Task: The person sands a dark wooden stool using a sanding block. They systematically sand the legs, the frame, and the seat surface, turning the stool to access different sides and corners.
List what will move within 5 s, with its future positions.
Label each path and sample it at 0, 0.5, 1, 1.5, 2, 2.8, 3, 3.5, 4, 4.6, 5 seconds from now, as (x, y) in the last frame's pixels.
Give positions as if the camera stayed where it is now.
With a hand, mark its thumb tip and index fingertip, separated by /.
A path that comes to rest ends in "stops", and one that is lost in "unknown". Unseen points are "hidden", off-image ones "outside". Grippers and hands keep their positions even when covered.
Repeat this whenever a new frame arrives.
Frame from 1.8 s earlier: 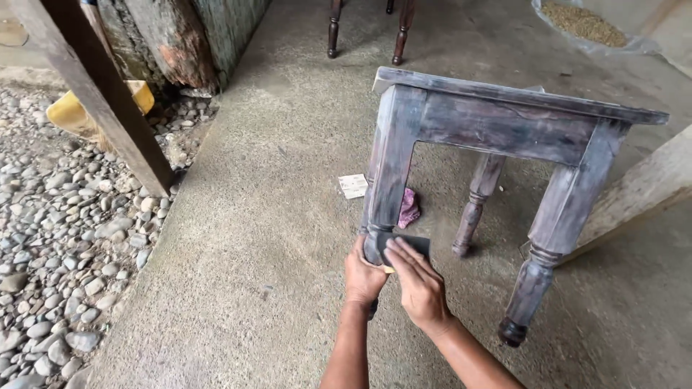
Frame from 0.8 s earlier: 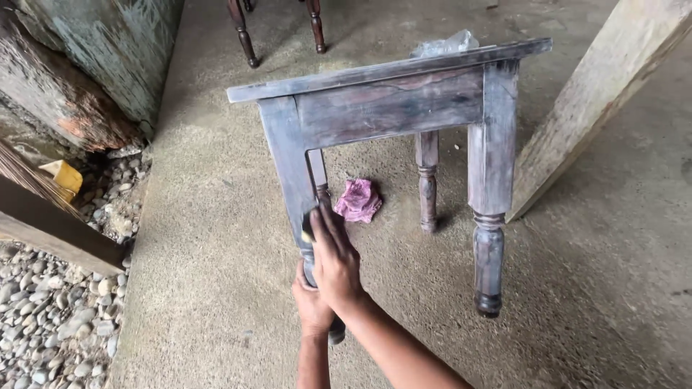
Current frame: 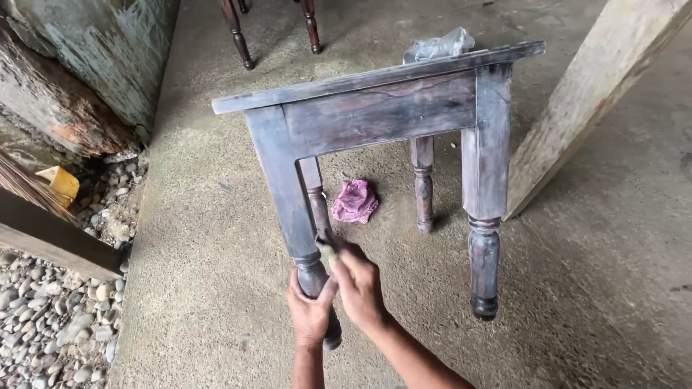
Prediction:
dark wooden stool: (387, 130) (390, 126) (391, 129) (399, 154) (397, 158) (378, 178) (374, 177) (366, 175) (377, 178) (393, 177) (396, 178)
gray and yellow sanding block: (328, 249) (316, 181) (318, 176) (340, 323) (336, 358) (313, 301) (314, 290) (337, 272) (318, 269) (327, 354) (322, 309)
left hand: (332, 281)/(316, 266) (297, 268)/(312, 269) (297, 268)/(312, 271) (330, 196)/(298, 182) (328, 202)/(306, 192) (324, 195)/(283, 198) (318, 193)/(288, 195) (319, 189)/(285, 192) (328, 192)/(289, 194) stops
right hand: (332, 255)/(321, 239) (321, 193)/(316, 210) (321, 192)/(315, 206) (340, 328)/(331, 317) (344, 362)/(338, 342) (301, 328)/(280, 313) (301, 324)/(284, 316) (332, 307)/(307, 297) (306, 304)/(293, 297) (325, 386)/(306, 381) (325, 329)/(321, 312)

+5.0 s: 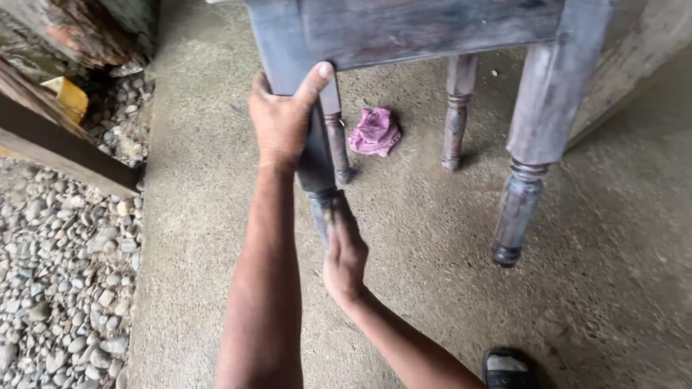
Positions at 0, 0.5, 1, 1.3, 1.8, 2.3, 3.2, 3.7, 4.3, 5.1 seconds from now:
dark wooden stool: (427, 45) (433, 44) (442, 42) (440, 43) (440, 64) (426, 82) (431, 105) (433, 100) (433, 80) (415, 98)
gray and yellow sanding block: (333, 214) (345, 263) (338, 232) (332, 257) (361, 283) (366, 274) (354, 258) (382, 256) (356, 249) (359, 255)
left hand: (327, 70)/(289, 71) (333, 63)/(287, 66) (341, 64)/(297, 68) (338, 66)/(295, 71) (344, 72)/(303, 74) (338, 69)/(306, 67) (353, 73)/(323, 75) (354, 70)/(309, 57) (350, 64)/(313, 65) (339, 58)/(302, 53)
right hand: (336, 233)/(332, 216) (339, 271)/(331, 257) (324, 250)/(310, 241) (324, 264)/(314, 255) (357, 299)/(348, 287) (369, 272)/(358, 264) (347, 280)/(329, 269) (376, 266)/(369, 249) (363, 238)/(352, 234) (365, 244)/(360, 236)

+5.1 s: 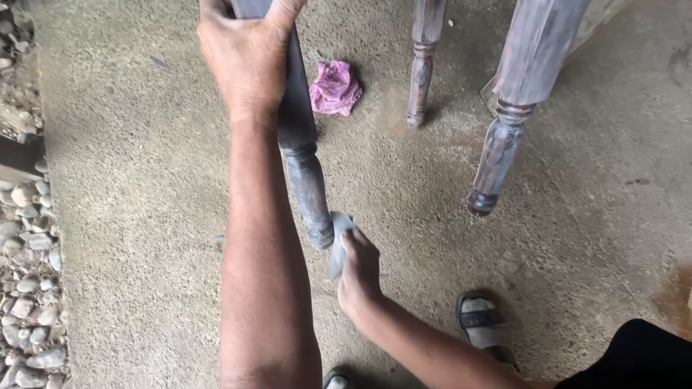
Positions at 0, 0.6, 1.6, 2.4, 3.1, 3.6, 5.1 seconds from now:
dark wooden stool: (395, 43) (391, 46) (384, 52) (397, 48) (380, 67) (382, 57) outside
gray and yellow sanding block: (339, 242) (338, 229) (467, 196) (471, 217) (513, 232) (459, 202) (495, 198)
left hand: outside outside/(242, 1) (286, 28)/(218, 2) (284, 41)/(228, 6) (274, 42)/(213, 23) (275, 50)/(207, 28) (260, 68)/(201, 5)
right hand: (345, 229)/(337, 221) (337, 236)/(326, 224) (455, 224)/(436, 203) (466, 242)/(442, 229) (501, 259)/(485, 243) (457, 233)/(437, 217) (501, 184)/(487, 173)

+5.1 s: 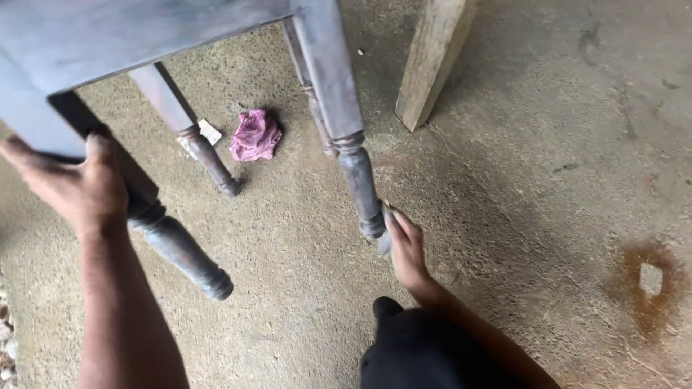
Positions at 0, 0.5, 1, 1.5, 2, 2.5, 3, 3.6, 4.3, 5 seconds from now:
dark wooden stool: (195, 76) (165, 29) (150, 32) outside outside outside outside outside outside outside
gray and yellow sanding block: (385, 229) (384, 199) (373, 192) (400, 167) (392, 151) (353, 150) (390, 151) (319, 145) (373, 144) (368, 157)
left hand: (97, 157)/(11, 121) (87, 134)/(11, 114) (74, 143)/(22, 125) (133, 95)/(101, 74) (116, 85)/(116, 65) (112, 74)/(124, 61) (111, 67)/(121, 52) (130, 70)/(122, 55) (95, 88)/(93, 55) (121, 112)/(139, 95)
right hand: (388, 214)/(377, 204) (392, 197)/(381, 185) (368, 200)/(365, 183) (401, 179)/(395, 172) (392, 148)/(393, 147) (350, 150)/(348, 151) (391, 151)/(388, 145) (331, 150)/(334, 146) (387, 166)/(361, 158) (361, 169)/(348, 157)

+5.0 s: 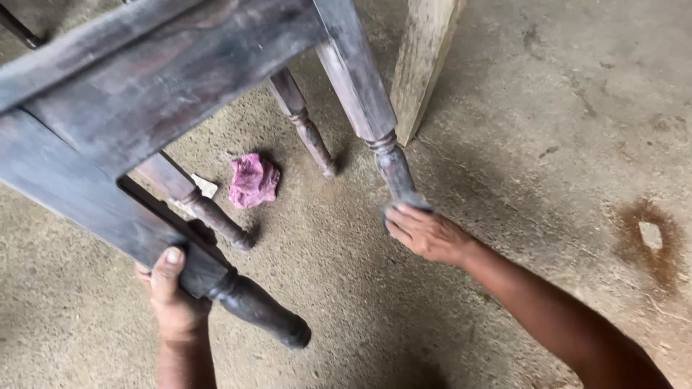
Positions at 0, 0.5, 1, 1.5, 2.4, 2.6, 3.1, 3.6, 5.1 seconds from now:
dark wooden stool: (205, 103) (192, 113) (211, 152) (215, 137) (178, 69) (178, 70) (194, 85) (195, 104) (255, 169)
gray and yellow sanding block: (404, 210) (404, 224) (282, 117) (396, 148) hidden hidden hidden hidden (187, 186)
left hand: (176, 255)/(182, 230) (180, 276)/(176, 241) (190, 298)/(185, 273) (251, 285)/(166, 298) (231, 225)/(201, 217) (219, 200)/(194, 193) (215, 185)/(198, 184) (215, 186)/(209, 188) unknown
right hand: (401, 224)/(385, 216) (412, 241)/(396, 237) (307, 130)/(300, 106) (411, 150)/(408, 139) (343, 122)/(353, 96) (330, 107)/(340, 84) (324, 103)/(332, 81) (319, 108)/(329, 88) (231, 217)/(226, 210)

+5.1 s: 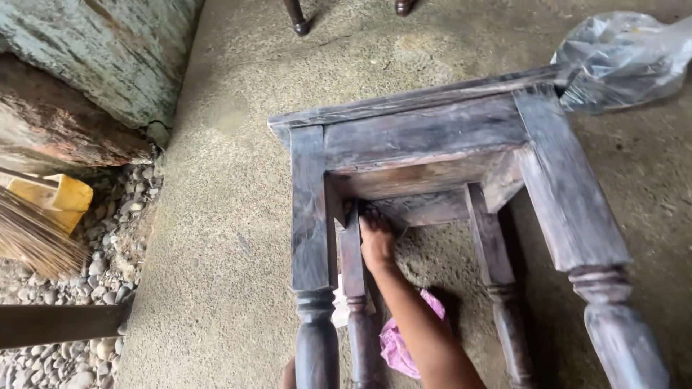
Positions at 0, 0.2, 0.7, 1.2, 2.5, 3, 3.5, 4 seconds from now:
gray and yellow sanding block: (378, 221) (414, 203) (418, 194) (401, 201) (392, 204) stops
right hand: (377, 221)/(377, 210) (394, 209)/(395, 203) (406, 203)/(399, 197) (393, 221)/(388, 209) (346, 284)/(342, 273) (345, 210)/(343, 198) (387, 249)/(382, 247) (315, 275)/(314, 266)

